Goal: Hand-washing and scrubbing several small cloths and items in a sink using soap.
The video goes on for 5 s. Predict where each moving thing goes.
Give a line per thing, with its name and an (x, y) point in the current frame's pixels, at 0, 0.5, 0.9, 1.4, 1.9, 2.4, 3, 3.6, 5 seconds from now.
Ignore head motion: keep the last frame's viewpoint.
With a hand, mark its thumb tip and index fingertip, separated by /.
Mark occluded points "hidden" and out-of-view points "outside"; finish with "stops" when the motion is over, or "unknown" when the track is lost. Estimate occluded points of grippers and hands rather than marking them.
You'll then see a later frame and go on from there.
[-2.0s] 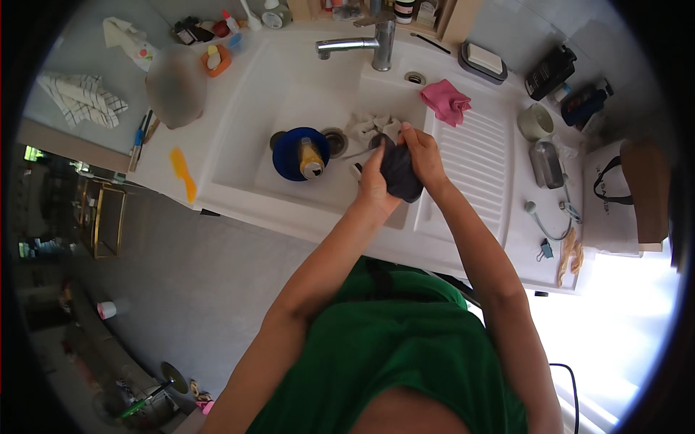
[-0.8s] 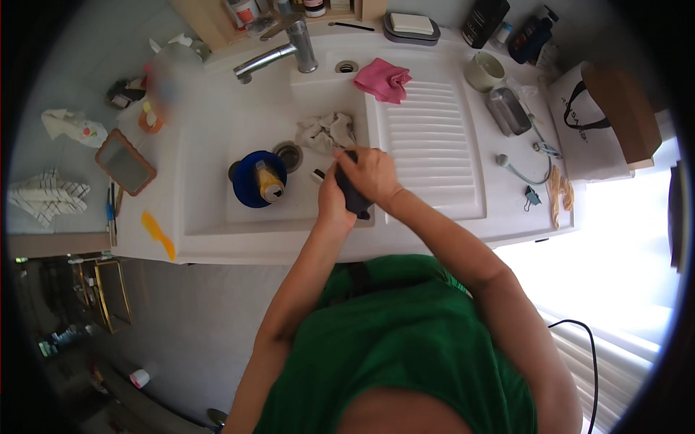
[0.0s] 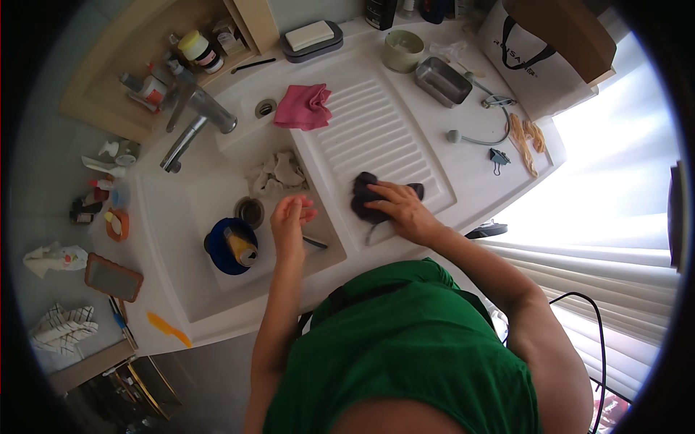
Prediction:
dark grey cloth: (375, 197) (486, 178) stops
pink cloth: (303, 106) (303, 106) (303, 106) (300, 108) (340, 152) (438, 107) stops
white towel: (276, 174) (276, 174) (276, 174) (276, 174) (276, 174) (276, 174) (282, 174) (256, 185) (257, 203)
rectangular metal tin: (443, 81) (443, 81) (455, 67) stops
left hand: (297, 198)/(303, 198) (260, 253)/(265, 253) (272, 284)/(271, 282) (274, 283)/(272, 282) (269, 283)/(268, 282) (277, 226)/(270, 221) (276, 198)/(270, 185) (233, 179)/(239, 172) (234, 202)/(243, 193)
right hand: (395, 214)/(373, 202) (453, 152)/(457, 134) (444, 93)/(446, 83) (314, 119)/(303, 91) (359, 148)/(346, 137) (404, 131)/(400, 115) (366, 163)/(357, 160) (317, 197)/(316, 187) (261, 209)/(261, 171)

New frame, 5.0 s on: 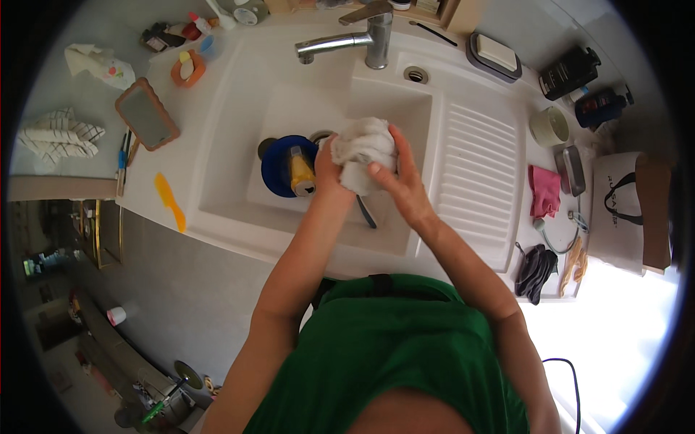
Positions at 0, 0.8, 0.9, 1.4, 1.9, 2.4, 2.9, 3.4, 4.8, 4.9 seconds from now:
white towel: (364, 152) (385, 182) (387, 183) (416, 162) (464, 194) (452, 205) (462, 214) (459, 198) (452, 214) (455, 213)
left hand: (337, 133)/(351, 132) (369, 152)/(386, 148) (370, 151)/(386, 149) (378, 116)/(398, 132) (418, 73)/(438, 96) (395, 145)/(390, 136) (324, 173)/(333, 159) (401, 246)/(411, 223) (428, 198)/(425, 195) (434, 175)/(428, 174)
right hand: (371, 162)/(390, 128) (374, 157)/(376, 156) (375, 154)/(378, 155) (458, 149)/(445, 136) (524, 222)/(516, 211) (497, 248)/(497, 242) (560, 179)/(560, 159) (475, 209)/(472, 233) (480, 229)/(474, 226) (495, 203)/(490, 204)

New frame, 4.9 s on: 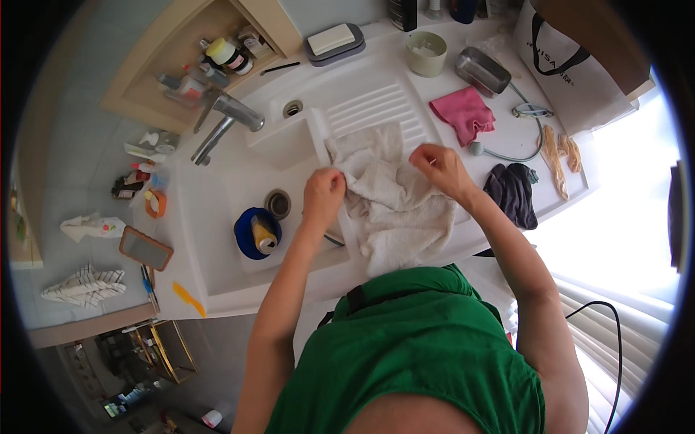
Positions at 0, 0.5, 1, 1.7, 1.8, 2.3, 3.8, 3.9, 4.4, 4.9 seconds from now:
white towel: (389, 196) (391, 197) (382, 178) (379, 168) (381, 169) (388, 168) (395, 171) stops
left hand: (344, 179)/(341, 181) (344, 135)/(339, 130) (299, 96)/(302, 102) (368, 197)/(360, 185) (369, 203)/(363, 194) (368, 219)/(365, 212) (370, 210)/(364, 207) stops
right hand: (413, 164)/(414, 167) (376, 112)/(382, 118) (390, 118)/(385, 121) (414, 180)/(411, 165) (421, 180)/(421, 170) (438, 172)/(439, 159) (439, 60)/(434, 56) (437, 60)/(433, 56) (433, 73)/(432, 63) (405, 64)/(402, 64)

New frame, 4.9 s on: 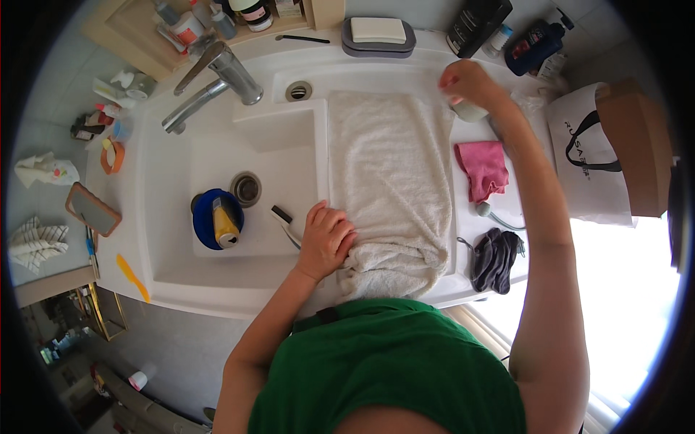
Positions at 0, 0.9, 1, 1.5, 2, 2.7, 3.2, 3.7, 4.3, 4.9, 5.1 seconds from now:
white towel: (391, 192) (391, 192) (391, 192) (391, 192) (391, 192) (385, 199) (382, 206) (371, 235) (383, 226) (391, 214) (385, 210)
left hand: (355, 235)/(351, 230) (357, 234)/(354, 229) (356, 233)/(353, 228) (354, 228)/(351, 226) (354, 229)/(351, 226) (330, 102)/(331, 91) (361, 103)/(360, 109) (317, 119)/(341, 124) (370, 120)/(383, 128) (394, 146)/(391, 153) (349, 119)/(354, 116)
right hand: (450, 91)/(446, 89) (347, 131)/(344, 130) (348, 156)/(344, 155) (431, 205)/(427, 200) (389, 171)/(389, 162) (420, 107)/(420, 101) (399, 102)/(397, 110) (318, 143)/(333, 144) (374, 121)/(376, 130) (397, 115)/(394, 127) (412, 151)/(412, 146)

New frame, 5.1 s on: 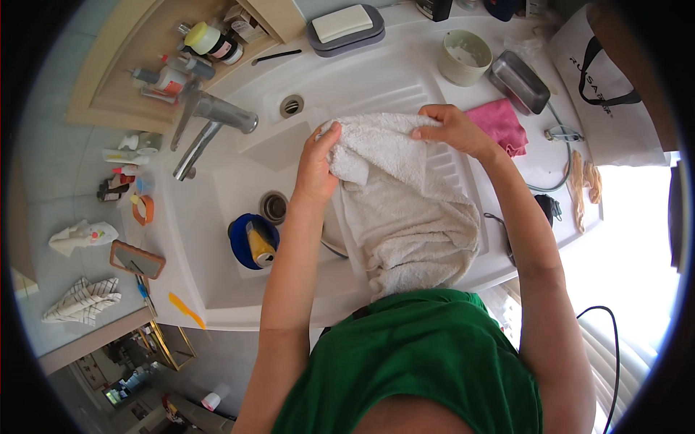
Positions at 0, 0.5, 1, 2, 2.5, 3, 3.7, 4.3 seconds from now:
white towel: (403, 201) (417, 216) (412, 210) (416, 221) (414, 201) (401, 182) (400, 172) (403, 173)
left hand: (335, 123)/(342, 118) (354, 134)/(372, 130) (357, 119)/(390, 124) (367, 129)/(390, 134) (386, 112)/(388, 116) (348, 80)/(335, 81) (347, 188)/(347, 165) (361, 211)/(356, 193)
right hand: (411, 135)/(412, 129) (358, 140)/(371, 139) (387, 108)/(395, 119) (372, 129)/(391, 138) (384, 91)/(396, 100) (422, 78)/(419, 66) (455, 160)/(445, 142) (457, 75)/(456, 56)

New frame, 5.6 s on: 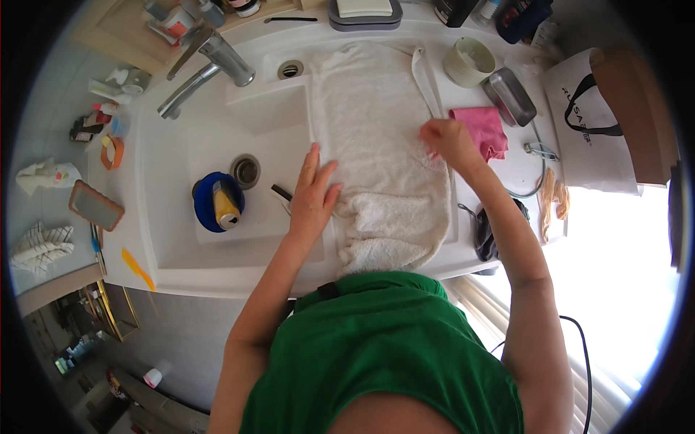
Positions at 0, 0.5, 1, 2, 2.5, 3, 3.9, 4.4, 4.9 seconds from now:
white towel: (380, 156) (380, 156) (380, 156) (379, 153) (370, 128) (377, 120) (390, 137) (387, 146) (387, 146)
pale green cup: (469, 62) (469, 62) (469, 62) (469, 62) (469, 62) (469, 62) (469, 62) (469, 62) (427, 92)
left hand: (339, 184)/(335, 165) (360, 224)/(350, 197) (356, 221)/(350, 197) (302, 131)/(304, 134) (300, 92)/(299, 85) (362, 199)/(353, 174) (351, 207)/(361, 203) (351, 209)/(353, 206) (321, 187)/(334, 187)
right hand: (423, 137)/(421, 138) (342, 140)/(333, 117) (418, 211)/(410, 195) (452, 130)/(456, 128) (425, 89)/(431, 75) (403, 185)/(407, 178) (441, 204)/(438, 198) (476, 88)/(474, 75) (440, 134)/(436, 128)

